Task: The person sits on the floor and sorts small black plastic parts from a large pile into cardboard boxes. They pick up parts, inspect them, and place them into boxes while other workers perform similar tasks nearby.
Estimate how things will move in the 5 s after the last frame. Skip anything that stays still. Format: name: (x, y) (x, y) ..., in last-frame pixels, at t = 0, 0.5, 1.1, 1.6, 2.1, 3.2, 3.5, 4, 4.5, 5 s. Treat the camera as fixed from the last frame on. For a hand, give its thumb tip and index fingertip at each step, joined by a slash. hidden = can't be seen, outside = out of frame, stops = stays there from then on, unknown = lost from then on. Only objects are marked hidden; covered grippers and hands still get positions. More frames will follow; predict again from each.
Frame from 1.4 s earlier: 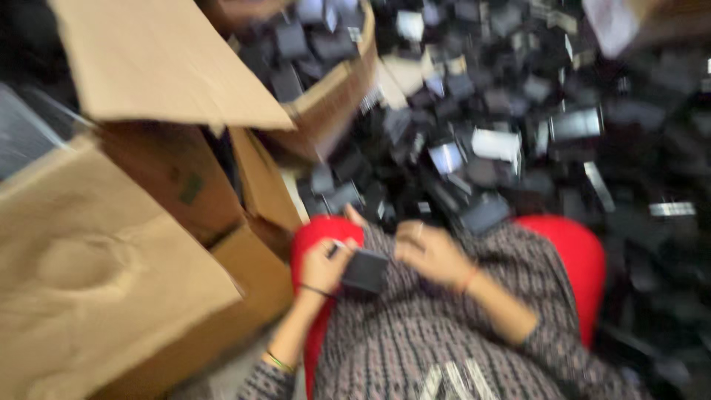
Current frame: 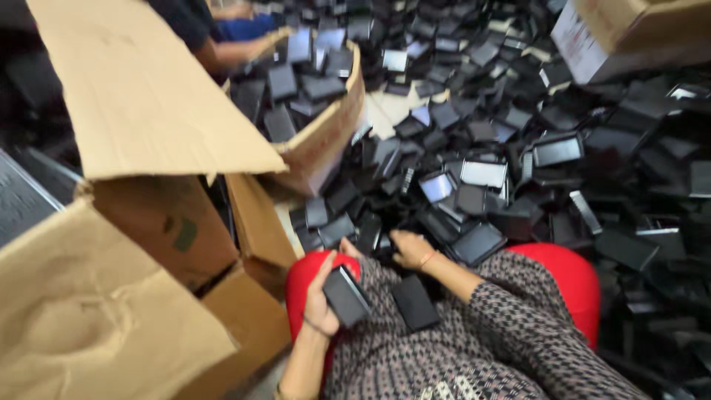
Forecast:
black plastic case: (347, 296) (377, 284) (389, 265) (386, 268) (400, 290) (396, 307) (419, 331) (427, 323) stops
glossy black plastic tray: hidden hidden hidden hidden hidden hidden hidden (365, 271) (366, 285) (373, 267)
shallow black plastic tray: hidden hidden hidden hidden hidden hidden hidden (379, 233) (410, 210) (439, 187)
left hand: (330, 258)/(343, 255) (344, 242)/(370, 249) (345, 233)/(369, 223) (379, 249)/(372, 222) (387, 264)/(381, 263) (390, 300)/(380, 286) (431, 311)/(421, 308) (354, 252)/(350, 241) (329, 257)/(369, 251) (336, 243)/(370, 245)
right hand: (390, 255)/(389, 235) (391, 270)/(392, 252) (388, 283)/(389, 253) (400, 275)/(398, 247) (408, 289)/(405, 273) (401, 308)/(402, 294) (425, 250)/(434, 230) (376, 237)/(379, 222) (432, 223)/(438, 209) (388, 305)/(392, 267)

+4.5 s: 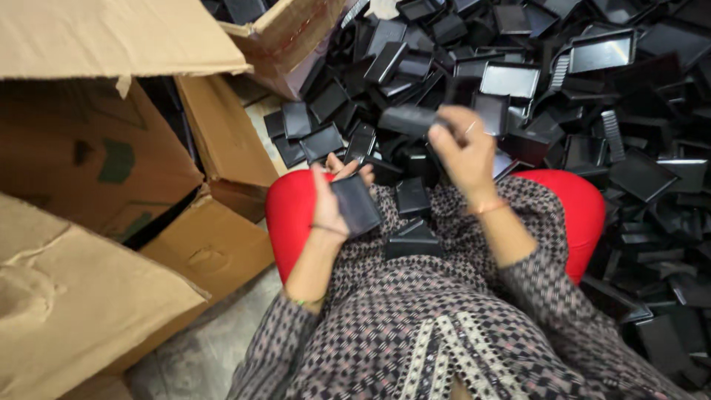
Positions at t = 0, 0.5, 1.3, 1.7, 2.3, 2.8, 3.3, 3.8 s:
glossy black plastic tray: (355, 204) (365, 189) (376, 238) (376, 238) (376, 238) (376, 238) (376, 238) (366, 235)
shallow black plastic tray: (411, 120) (451, 91) stops
black rectangular plastic cover: (491, 113) (491, 113) (497, 113) (397, 206) (345, 189) (378, 180) (436, 137) (383, 184)
shallow black plastic tray: hidden hidden (459, 129) (459, 129) (430, 130) (436, 156) stops
left hand: (314, 169)/(358, 163) (321, 153)/(360, 157) (348, 190)/(340, 185) (386, 187)/(398, 161) (305, 149)/(345, 145) (336, 143)/(372, 151) (409, 170)/(381, 158) (369, 246)/(357, 225)
right hand: (435, 136)/(443, 118) (379, 225)/(385, 187) (473, 115)/(468, 97) (405, 189)/(401, 183) (425, 154)/(436, 115) (380, 214)/(389, 168) (447, 148)/(452, 132) (385, 191)/(402, 183)

